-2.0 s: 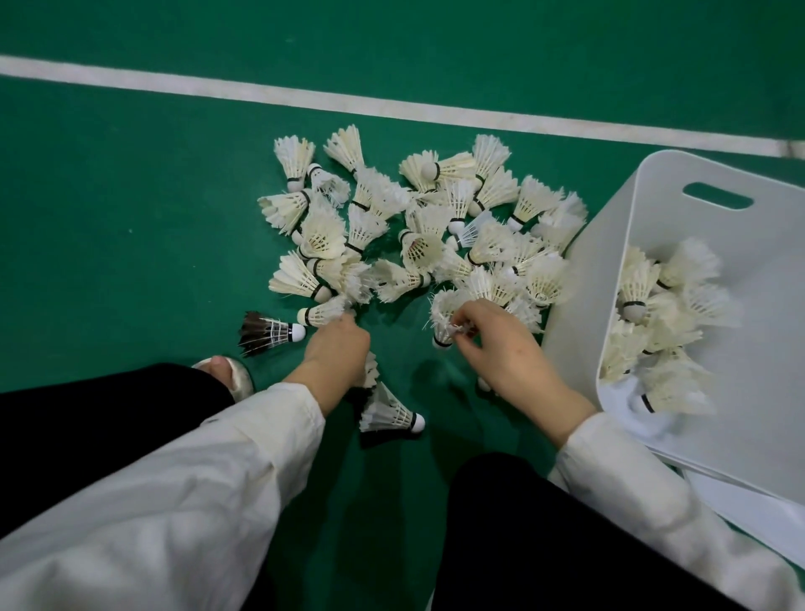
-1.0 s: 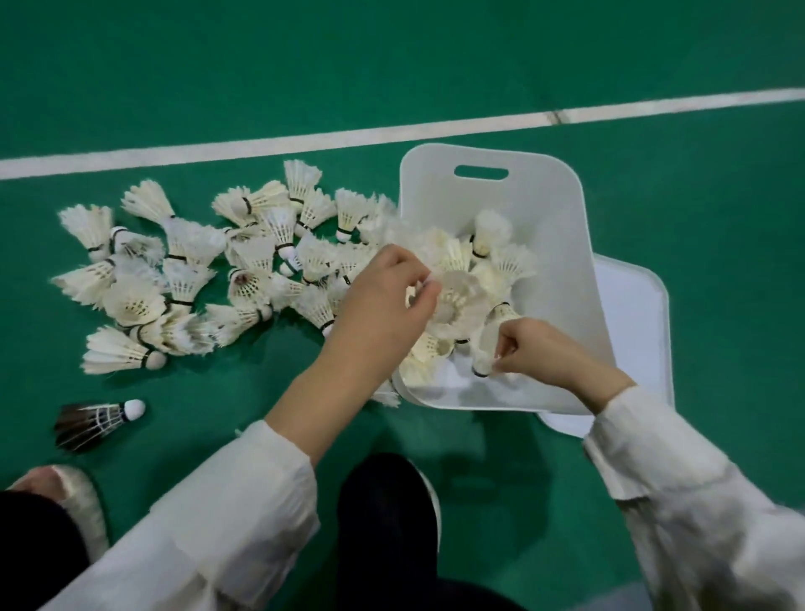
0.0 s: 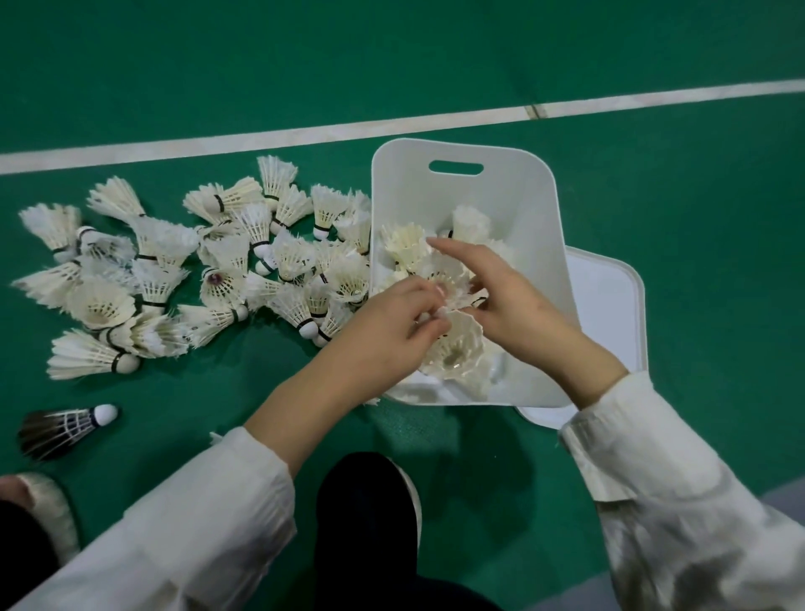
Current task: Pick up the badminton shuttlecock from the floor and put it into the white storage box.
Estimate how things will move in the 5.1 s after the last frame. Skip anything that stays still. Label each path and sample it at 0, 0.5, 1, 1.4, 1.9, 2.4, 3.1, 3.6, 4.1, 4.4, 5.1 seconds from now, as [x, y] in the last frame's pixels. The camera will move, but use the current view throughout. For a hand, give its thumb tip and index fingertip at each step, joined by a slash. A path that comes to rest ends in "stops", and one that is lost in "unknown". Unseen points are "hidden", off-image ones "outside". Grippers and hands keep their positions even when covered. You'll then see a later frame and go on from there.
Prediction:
black feather shuttlecock: [65, 430] [65, 430] [65, 430] [65, 430] [65, 430] [62, 413] [10, 428] [13, 430] [134, 335] [264, 325] [355, 294]
white feather shuttlecock: [453, 346] [432, 326] [455, 335] [446, 342] hidden hidden hidden hidden hidden hidden hidden
white feather shuttlecock: [210, 322] [210, 322] [210, 322] [210, 322] [210, 322] [190, 317] [162, 325] [130, 298] [380, 230] [454, 296] [445, 313]
white feather shuttlecock: [91, 355] [91, 355] [91, 355] [91, 355] [91, 355] [91, 355] [91, 355] [62, 322] [249, 218] [392, 237] [435, 233]
left hand: [452, 318]/[448, 324] [420, 298]/[411, 302] [445, 308]/[441, 305] [287, 332]/[295, 332] [15, 331]/[35, 337] [62, 420]/[42, 427] outside/[2, 374] [32, 344]/[44, 346] [202, 227]/[232, 218] [355, 238]/[375, 229] [422, 221]/[424, 229]
right hand: [443, 309]/[421, 246] [467, 331]/[463, 319] [451, 323]/[454, 334] [426, 322]/[425, 315] [197, 306]/[193, 301] [199, 341]/[179, 331] [147, 323]/[160, 321] [129, 297]/[141, 297] [405, 245]/[405, 243] [467, 304]/[467, 306] [436, 253]/[433, 202]

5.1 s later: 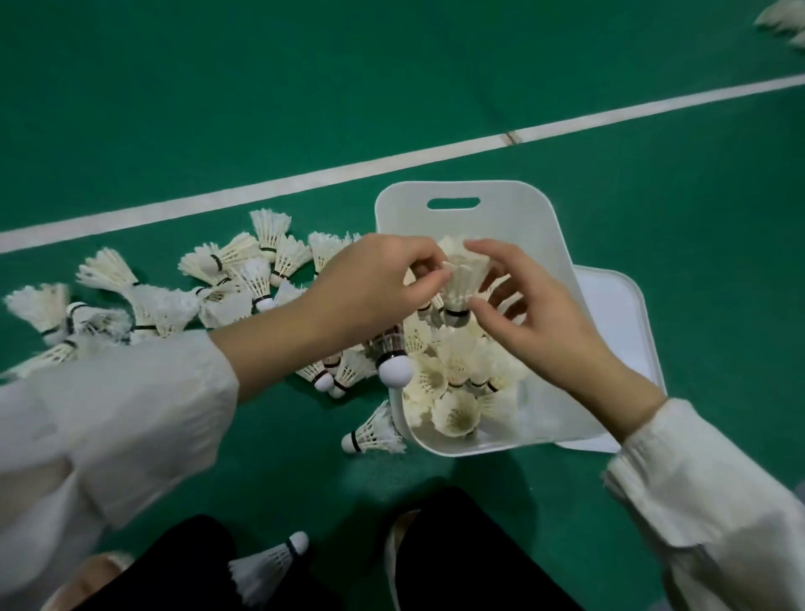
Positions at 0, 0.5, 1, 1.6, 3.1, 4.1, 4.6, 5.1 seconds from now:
black feather shuttlecock: [389, 350] [395, 273] [425, 272] [466, 306] stops
white feather shuttlecock: [460, 277] [452, 295] [443, 297] [432, 300] stops
white feather shuttlecock: hidden hidden hidden [357, 323] [224, 317] [521, 367] [542, 392] [542, 392]
white feather shuttlecock: hidden hidden hidden hidden [223, 373] [478, 319] [483, 311] [521, 331]
white feather shuttlecock: hidden hidden hidden [213, 357] [191, 434] [428, 357] [452, 357] [438, 348]
left hand: [449, 268]/[449, 275] [391, 264]/[409, 205] [410, 278]/[425, 253] [299, 354]/[281, 332] [181, 377]/[181, 373] [480, 279]/[450, 301] [500, 274]/[477, 302] [435, 354]/[440, 347]
right hand: [466, 298]/[458, 249] [467, 311]/[464, 293] [439, 279]/[445, 277] [484, 307]/[472, 293] [231, 329]/[244, 336] [530, 371]/[529, 379] [507, 308]/[508, 319] [533, 305]/[528, 272]

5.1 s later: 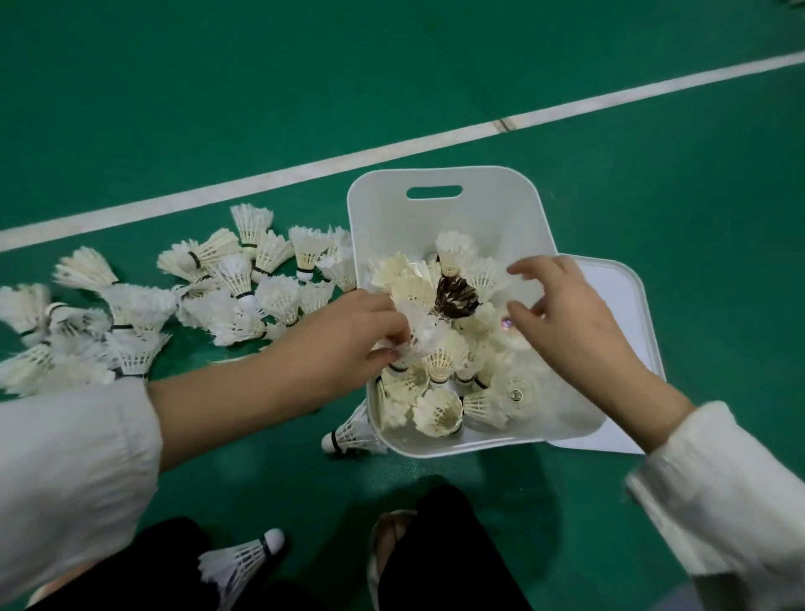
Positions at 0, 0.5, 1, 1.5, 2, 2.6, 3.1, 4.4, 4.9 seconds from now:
white feather shuttlecock: [409, 343] [446, 391] hidden hidden hidden hidden hidden hidden hidden
white feather shuttlecock: [284, 388] [284, 388] [284, 388] [256, 393] [246, 384] [222, 404] [212, 392] [490, 306] [488, 313]
white feather shuttlecock: hidden hidden [239, 371] [239, 371] [229, 361] [116, 483] [92, 520] [358, 408] [371, 404]
white feather shuttlecock: hidden hidden hidden [110, 412] [110, 412] [110, 412] [130, 408] [450, 306] [457, 312]
left hand: [403, 350]/[409, 342] [348, 328]/[356, 319] [213, 410]/[214, 408] [216, 388]/[206, 372] [225, 368]/[227, 374] [117, 445]/[139, 416] [138, 410]/[140, 413] [441, 313]/[443, 316] [454, 312]/[452, 321]
right hand: [508, 295]/[504, 260] [458, 395]/[452, 382] [337, 343]/[327, 338] [249, 404]/[236, 381] [241, 395]/[243, 395] [223, 420]/[220, 421] [219, 408]/[213, 410] [496, 330]/[490, 332] [457, 334]/[453, 318]

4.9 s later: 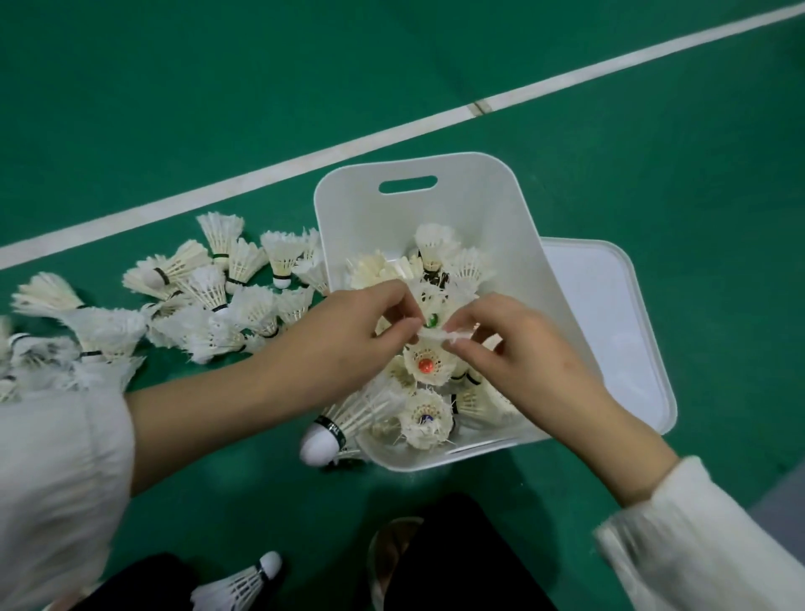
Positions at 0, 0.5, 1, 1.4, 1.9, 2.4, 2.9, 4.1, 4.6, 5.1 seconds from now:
white feather shuttlecock: [350, 422] [389, 332] [397, 342] [369, 340] hidden hidden hidden hidden hidden hidden
white feather shuttlecock: [434, 315] [466, 378] hidden hidden hidden hidden hidden hidden hidden [469, 384]
white feather shuttlecock: hidden hidden hidden hidden hidden [180, 327] [136, 412] [101, 397] [316, 218] [480, 276]
white feather shuttlecock: [73, 455] [73, 455] [73, 455] [73, 455] [73, 455] [73, 455] [73, 455] [48, 470] [257, 294] [426, 314]
white feather shuttlecock: [48, 418] [48, 418] [48, 418] [48, 418] [48, 418] [50, 409] [36, 403] outside [173, 195] [368, 241]
left hand: [430, 316]/[430, 325] [387, 330]/[393, 325] [393, 346]/[405, 339] [246, 355]/[252, 358] [88, 430]/[96, 428] [19, 514]/[60, 443] [4, 457]/outside outside [164, 238]/[161, 275] [407, 277]/[392, 295]
right hand: [437, 338]/[432, 320] [479, 404]/[471, 383] [394, 312]/[397, 310] [373, 356]/[382, 342] [231, 339]/[219, 318] [165, 338]/[182, 340] [127, 423]/[143, 426] [86, 411]/[106, 409] [317, 238]/[327, 241] [488, 292]/[488, 301]

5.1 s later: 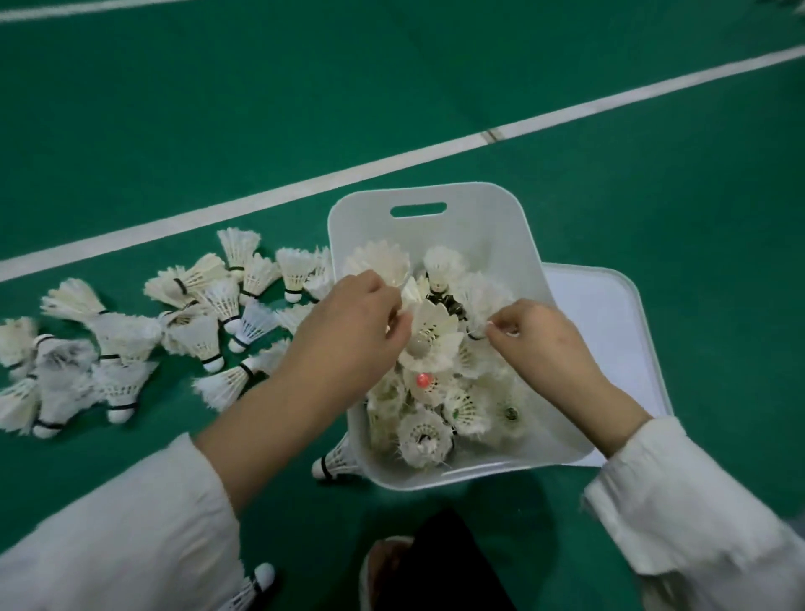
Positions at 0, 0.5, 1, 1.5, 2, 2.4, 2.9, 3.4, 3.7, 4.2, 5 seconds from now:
white feather shuttlecock: [484, 302] [486, 268] [480, 299] stops
white feather shuttlecock: [430, 336] [415, 373] [420, 366] [418, 337] [441, 259] [427, 278] stops
white feather shuttlecock: [377, 265] [379, 296] [379, 292] [372, 272] [368, 253] [373, 286] [372, 343] hidden hidden hidden hidden
white feather shuttlecock: [252, 587] [252, 587] [252, 587] [252, 587] [252, 587] [252, 587] [252, 587] [252, 587] [252, 587] [207, 565] [255, 416]
left hand: [413, 302]/[397, 318] [406, 336]/[396, 341] [412, 326]/[401, 335] [407, 298]/[395, 305] [363, 256]/[363, 222] [365, 313]/[369, 307] [303, 297]/[315, 275] [155, 389]/[171, 362] [167, 476]/[179, 453] [179, 451]/[187, 440] [196, 393]/[199, 391]
right hand: [491, 318]/[491, 327] [485, 273]/[481, 278] [510, 307]/[495, 305] [427, 343]/[406, 306] [471, 245]/[467, 239] [425, 276]/[409, 247] [398, 348]/[392, 346] [184, 410]/[189, 402] [193, 560]/[187, 545] [190, 579]/[195, 554] [235, 435]/[250, 435]

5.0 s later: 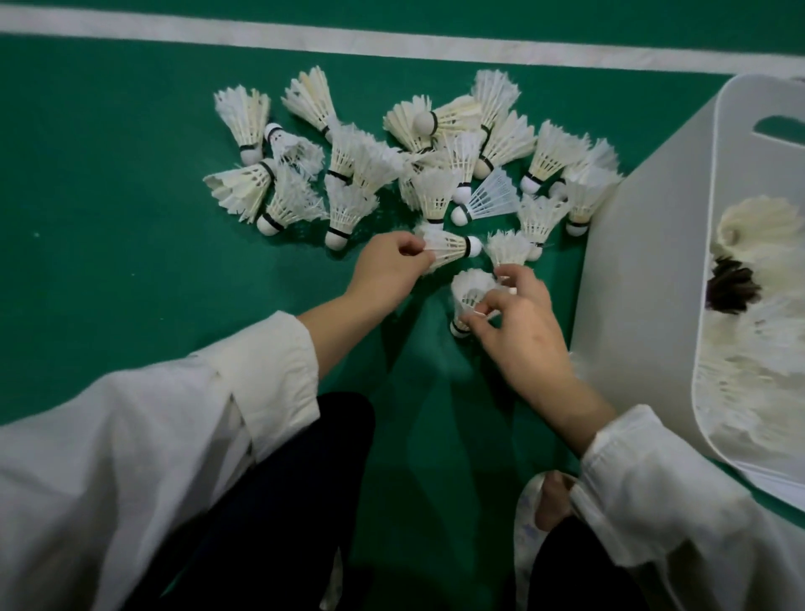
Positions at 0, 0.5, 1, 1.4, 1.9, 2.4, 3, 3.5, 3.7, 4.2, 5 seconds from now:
white feather shuttlecock: [470, 300] [453, 244] [450, 227] [707, 112] outside [716, 298] [728, 299] stops
white feather shuttlecock: [447, 248] [313, 265] [312, 273] [451, 194] hidden hidden hidden [776, 180] outside [737, 163] hidden
white feather shuttlecock: [347, 213] [347, 213] [367, 236] [619, 99] outside outside outside [738, 247] [769, 241] [769, 241] hidden
left hand: [433, 252]/[431, 251] [336, 183]/[334, 168] [368, 213]/[354, 220] [649, 93]/[609, 105] outside outside/[795, 282] outside [798, 216]/[783, 216] outside/[801, 195] [738, 149]/[720, 156] [558, 121]/[527, 135]
right hand: [466, 313]/[477, 319] [454, 246]/[459, 254] [454, 223]/[460, 233] [744, 131]/[731, 143] outside [732, 317]/[709, 312] outside [722, 251]/[710, 253] outside [787, 175]/[763, 174] [740, 81]/[699, 66]

